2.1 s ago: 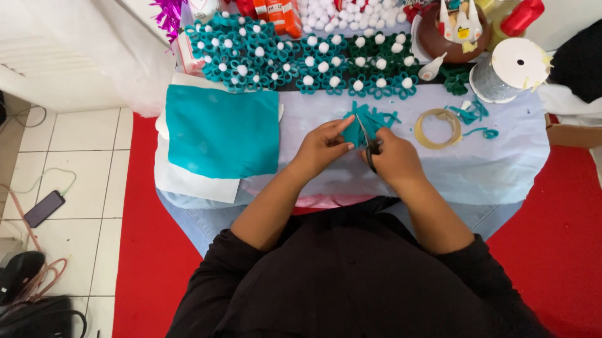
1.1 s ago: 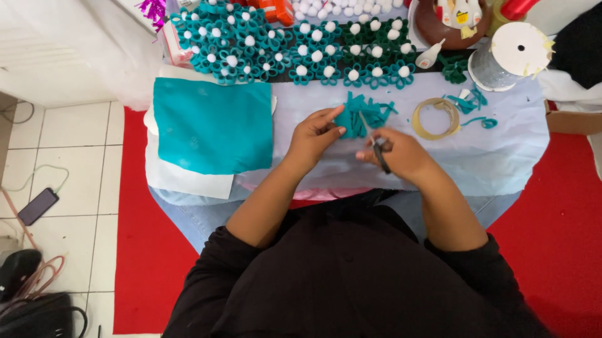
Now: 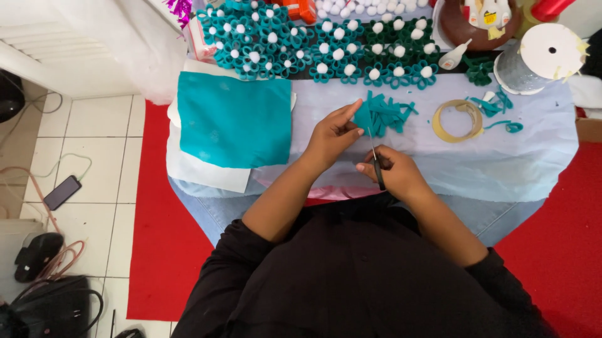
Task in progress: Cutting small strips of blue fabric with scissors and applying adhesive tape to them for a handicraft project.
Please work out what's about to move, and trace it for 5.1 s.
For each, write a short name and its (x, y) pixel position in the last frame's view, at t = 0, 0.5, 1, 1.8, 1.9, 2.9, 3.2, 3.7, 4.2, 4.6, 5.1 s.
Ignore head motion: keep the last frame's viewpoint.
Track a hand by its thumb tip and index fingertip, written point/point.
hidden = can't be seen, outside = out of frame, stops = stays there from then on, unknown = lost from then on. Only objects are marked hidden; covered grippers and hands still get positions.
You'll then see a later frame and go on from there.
black-handled scissors: (375, 161) (373, 156) (372, 153) (374, 154) (373, 155) (371, 144) (370, 140) (370, 139) (369, 148) (370, 148) (392, 136)
small teal fabric piece: (363, 117) (360, 118) (362, 118) (362, 118) (362, 118) (360, 118) (359, 116) (357, 115) (361, 132) (361, 132) (364, 128)
left hand: (361, 130)/(359, 100) (362, 132)/(360, 100) (362, 132)/(360, 101) (363, 132)/(360, 101) (363, 132)/(359, 101) (361, 131)/(357, 100) (361, 132)/(357, 98) (358, 128)/(351, 96) (353, 122)/(344, 90) (354, 122)/(344, 86) (355, 119)/(354, 99)
right hand: (357, 168)/(365, 163) (354, 160)/(362, 158) (355, 159)/(362, 157) (357, 159)/(366, 159) (357, 159)/(365, 159) (353, 154)/(363, 145) (355, 154)/(366, 137) (356, 151)/(371, 139) (356, 161)/(371, 148) (355, 158)/(371, 146) (371, 142)/(383, 133)

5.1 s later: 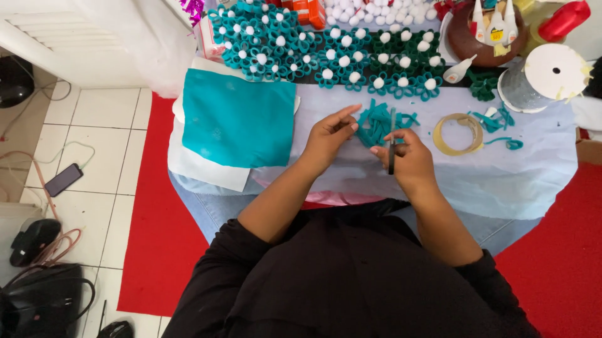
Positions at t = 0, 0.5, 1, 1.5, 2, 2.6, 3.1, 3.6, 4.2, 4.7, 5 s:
black-handled scissors: (392, 146) (403, 125) (395, 108) (394, 116) (376, 168) (372, 165) (371, 164) (371, 163) (372, 161) (371, 155) (371, 153)
left hand: (358, 126)/(357, 106) (355, 128)/(355, 110) (360, 137)/(359, 115) (357, 133)/(361, 118) (362, 135)/(360, 112) stops
right hand: (372, 150)/(384, 142) (377, 129)/(394, 114) (370, 113)/(384, 102) (371, 122)/(383, 111) (358, 175)/(367, 173) (353, 168)/(361, 170) (353, 167)/(361, 168) (353, 165)/(363, 168) (353, 165)/(364, 165) (354, 161)/(361, 160) (356, 161)/(360, 158)

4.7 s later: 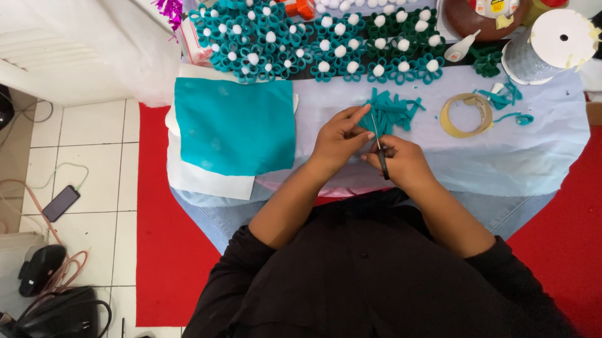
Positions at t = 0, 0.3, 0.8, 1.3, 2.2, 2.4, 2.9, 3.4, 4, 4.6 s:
black-handled scissors: (380, 149) (379, 147) (378, 142) (376, 153) (373, 151) (382, 144) (437, 122) (392, 116) (542, 75) (482, 137)
small teal fabric piece: (368, 121) (367, 120) (365, 118) (366, 133) (366, 134) (365, 133) (358, 123) (353, 124) (367, 123) hidden
pile of teal fabric strips: (395, 111) (395, 111) (395, 111) (395, 111) (395, 111) (395, 111) (395, 111) (395, 111) (395, 111) (418, 109)
left hand: (370, 133)/(366, 106) (370, 133)/(365, 104) (370, 132)/(363, 100) (360, 123)/(356, 98) (359, 122)/(355, 98) (357, 120)/(354, 97) (343, 115)/(342, 94) (345, 116)/(347, 100) (361, 121)/(366, 109) (404, 130)/(401, 100)
right hand: (363, 158)/(370, 156) (364, 157)/(368, 153) (366, 151)/(374, 144) (364, 164)/(370, 156) (361, 158)/(366, 157) (366, 152)/(370, 148) (415, 129)/(426, 115) (383, 124)/(388, 114) (521, 87)/(533, 73) (472, 125)/(483, 119)

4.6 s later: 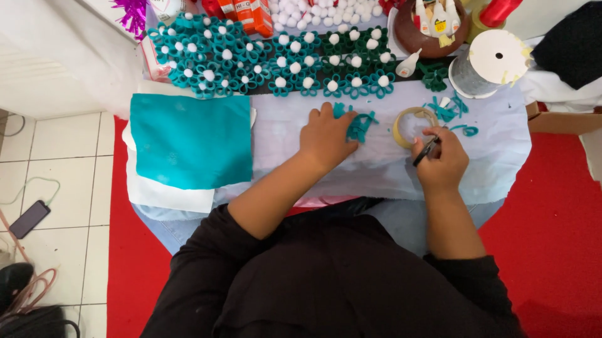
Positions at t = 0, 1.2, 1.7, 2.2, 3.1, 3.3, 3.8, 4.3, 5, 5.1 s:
black-handled scissors: (427, 148) (412, 154) (415, 150) (363, 102) (343, 143) (343, 143) (370, 123) (375, 109) stops
roll of yellowish tape: (415, 127) (415, 127) (418, 126) (328, 129) (315, 117) (318, 123) (336, 129) (333, 135) stops
pile of teal fabric strips: (356, 124) (361, 126) (383, 128) stops
left hand: (355, 143)/(352, 115) (345, 118)/(358, 98) (327, 125)/(333, 113) (319, 116)/(321, 105) (307, 115)/(313, 109) (303, 113)/(313, 114) (326, 130)/(325, 101) (323, 127)/(326, 112) (318, 129)/(323, 115) (317, 129)/(322, 114)
right hand: (418, 137)/(426, 131) (399, 146)/(411, 138) (410, 141)/(416, 136) (341, 115)/(349, 101) (328, 139)/(327, 135) (328, 138)/(331, 139) (351, 119)/(358, 113) (349, 113)/(362, 100) (347, 118)/(353, 98) (348, 119)/(354, 98)

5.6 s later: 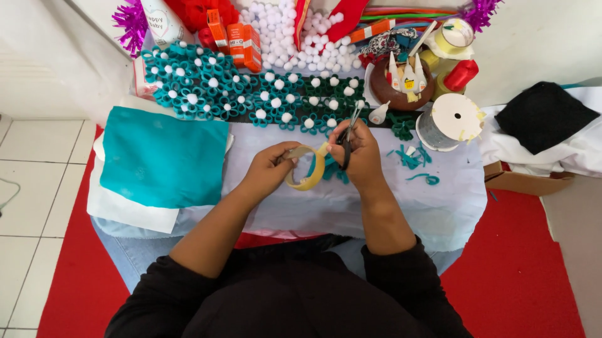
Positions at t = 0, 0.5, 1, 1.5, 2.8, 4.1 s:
roll of yellowish tape: (305, 167) (309, 167) (310, 169) (312, 174) (297, 183) (318, 214)
left hand: (295, 160)/(300, 145) (294, 164)/(302, 146) (298, 163)/(307, 147) (302, 164)/(311, 152) (292, 170)/(311, 167) (331, 204)/(317, 127)
right hand: (324, 144)/(334, 130) (325, 140)/(335, 132) (332, 141)/(343, 133) (328, 140)/(338, 133) (327, 138)/(337, 133) (345, 141)/(343, 123)

